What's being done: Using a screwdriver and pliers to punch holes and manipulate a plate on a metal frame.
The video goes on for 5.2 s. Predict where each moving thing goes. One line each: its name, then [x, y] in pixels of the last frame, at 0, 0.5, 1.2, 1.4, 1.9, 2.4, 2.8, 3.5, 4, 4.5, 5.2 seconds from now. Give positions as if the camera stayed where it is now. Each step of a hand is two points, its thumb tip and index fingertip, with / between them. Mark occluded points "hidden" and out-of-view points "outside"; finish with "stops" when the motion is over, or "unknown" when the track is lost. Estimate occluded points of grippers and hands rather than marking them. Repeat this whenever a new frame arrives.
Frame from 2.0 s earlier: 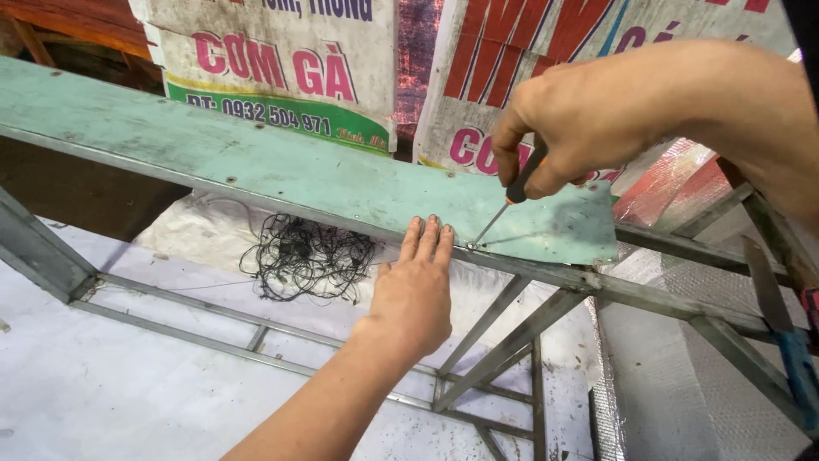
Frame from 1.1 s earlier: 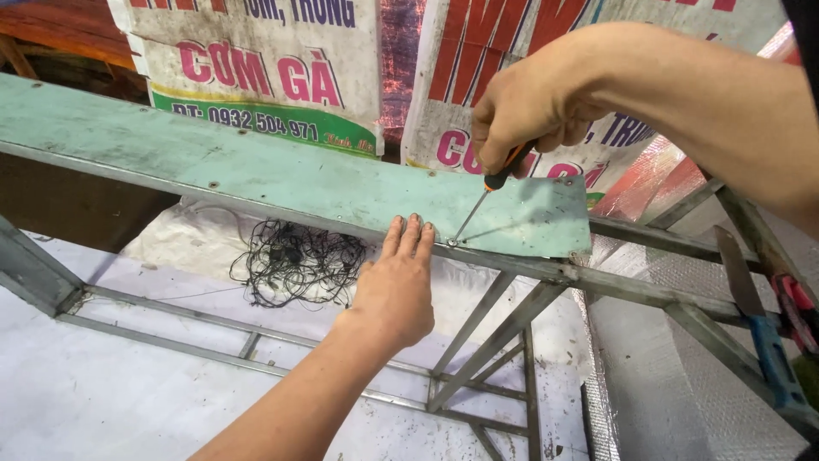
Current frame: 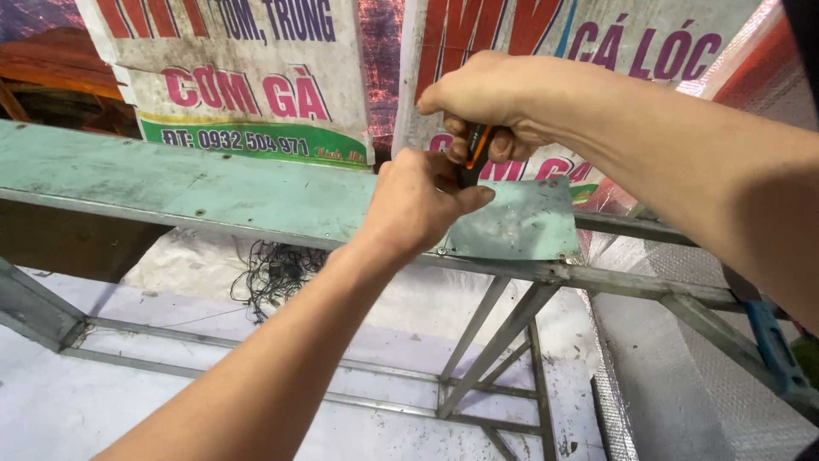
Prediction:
orange and black screwdriver: [466, 177] [461, 168] [474, 164] [473, 166] [469, 168] [490, 173] [472, 173] [470, 175] [466, 161] [479, 163] [465, 169]
left hand: [492, 196]/[466, 205] [478, 178]/[466, 191] [486, 178]/[484, 177] [474, 185]/[482, 189] [419, 299]/[414, 225] [407, 292]/[415, 227] [433, 282]/[421, 218] [490, 191]/[482, 171] [496, 173]/[481, 176] [510, 183]/[475, 180] [493, 191]/[481, 188]
right hand: [419, 103]/[455, 127] [454, 120]/[426, 129] [464, 99]/[470, 113] [470, 126]/[463, 114] [463, 135]/[483, 115] [483, 139]/[511, 128] [475, 157]/[470, 141] [437, 46]/[440, 86] [443, 38]/[455, 83] [449, 8]/[463, 98] [446, 18]/[439, 113]

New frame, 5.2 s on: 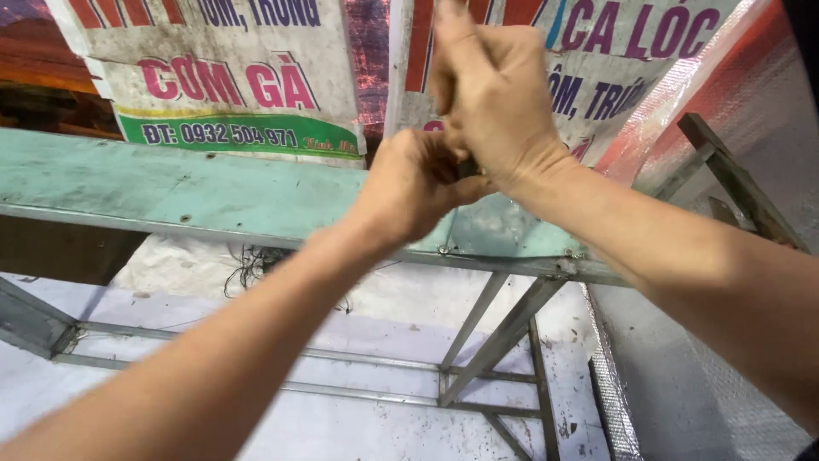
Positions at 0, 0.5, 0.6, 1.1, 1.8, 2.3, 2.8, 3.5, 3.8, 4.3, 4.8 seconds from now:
orange and black screwdriver: [467, 166] [457, 162] [468, 161] [457, 168] [474, 172] [484, 181] [482, 181] [501, 188] [485, 186] [473, 196] [501, 199]
left hand: [496, 187]/[483, 184] [484, 178]/[472, 170] [492, 179]/[480, 163] [477, 192]/[466, 201] [424, 219]/[408, 201] [413, 234]/[412, 250] [415, 239]/[406, 254] [413, 239]/[412, 254] [412, 238]/[401, 255] [414, 238]/[405, 256] [414, 238]/[414, 253]
right hand: [443, 0]/[437, 107] [442, 8]/[427, 78] [446, 17]/[438, 86] [414, 25]/[433, 107] [461, 148]/[497, 160] [487, 179]/[489, 178] [495, 183]/[478, 182] [502, 181]/[525, 203] [489, 191]/[490, 184] [486, 210]/[471, 191] [480, 197]/[552, 203]

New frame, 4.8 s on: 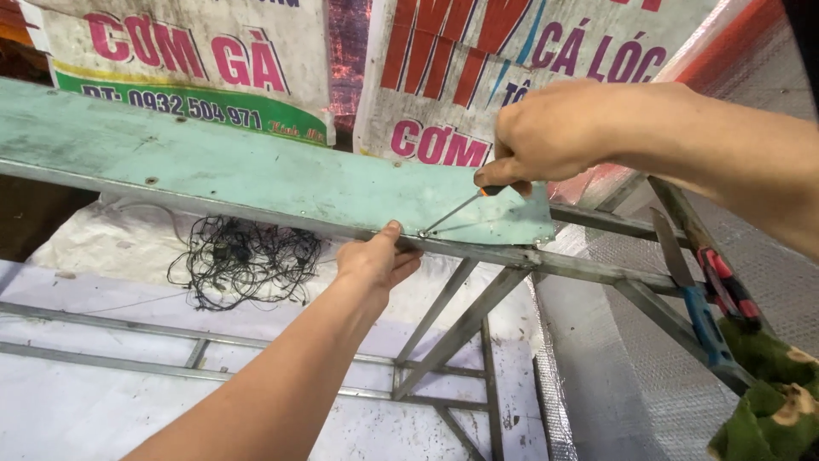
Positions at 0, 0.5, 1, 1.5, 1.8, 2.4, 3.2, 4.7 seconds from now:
orange and black screwdriver: [490, 188] [482, 190] [520, 230] [496, 197] [503, 207] [502, 202] [506, 193] [472, 175]
left hand: [396, 223]/[393, 239] [396, 224]/[390, 238] [396, 225]/[372, 240] [396, 225]/[383, 238] [396, 225]/[379, 241] [397, 225]/[371, 242] [397, 224]/[382, 240] [396, 224]/[388, 240]
right hand: [472, 184]/[535, 196] [488, 208]/[498, 184] [533, 245]/[522, 225] [497, 198]/[499, 197] [500, 199]/[505, 203] [504, 184]/[516, 212] [510, 181]/[523, 203] [478, 188]/[484, 178]

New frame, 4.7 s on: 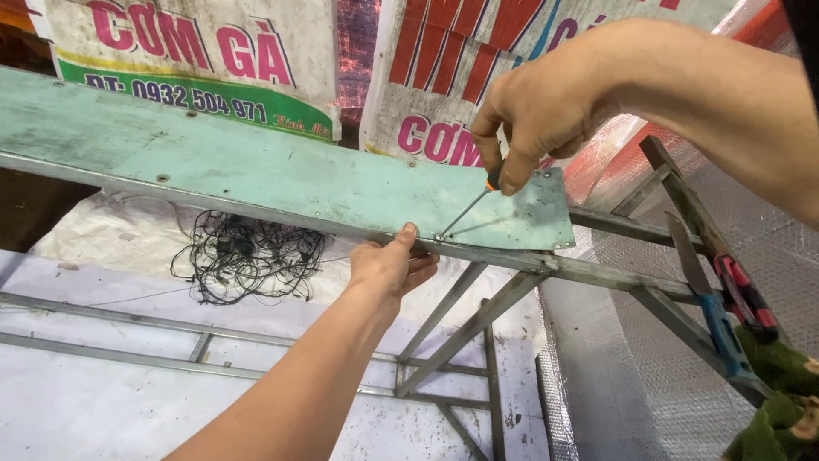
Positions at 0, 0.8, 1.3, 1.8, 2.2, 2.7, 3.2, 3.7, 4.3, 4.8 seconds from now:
orange and black screwdriver: [495, 179] [491, 172] [487, 157] [488, 159] [482, 153] [482, 151] [475, 146] [481, 144] [488, 170] [504, 189]
left hand: [411, 226]/[401, 242] [406, 224]/[405, 242] [506, 183]/[496, 159] [504, 180]/[497, 177] [501, 172]/[492, 174] [503, 155]/[492, 152] [506, 160]/[474, 159] [499, 158]/[486, 160] [450, 274]/[437, 194] [385, 240]/[416, 189]
right hand: [502, 193]/[507, 182] [485, 173]/[512, 172] [485, 172]/[503, 163] [502, 156]/[487, 127] [477, 138]/[530, 131] [508, 141]/[489, 111] [488, 126]/[519, 111] [474, 117]/[547, 121] [478, 118]/[538, 109] [520, 200]/[517, 186]

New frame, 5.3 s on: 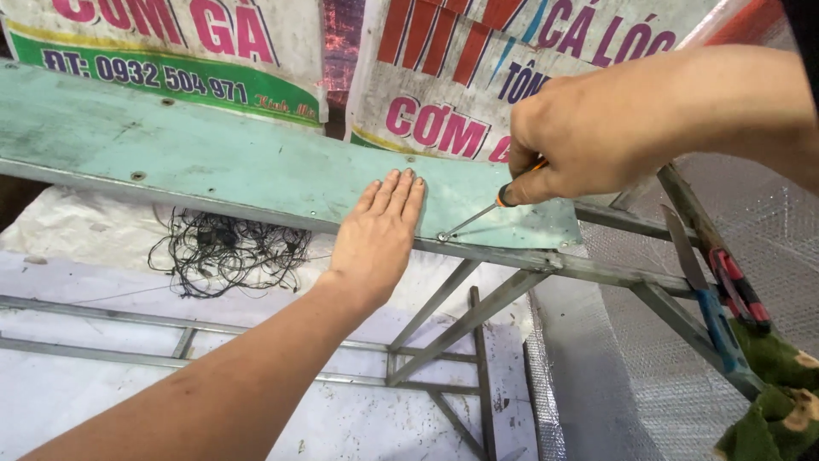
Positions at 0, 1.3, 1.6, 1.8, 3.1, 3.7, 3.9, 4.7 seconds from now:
orange and black screwdriver: [508, 195] [506, 185] [509, 183] [518, 179] [516, 187] [522, 195] [541, 202] [533, 250]
right hand: [505, 203]/[531, 189] [497, 178]/[562, 178] [504, 181]/[541, 188] [532, 185]/[510, 156] [524, 196]/[545, 184] [518, 192]/[555, 210] [562, 233]/[540, 185] [539, 243]/[542, 288]

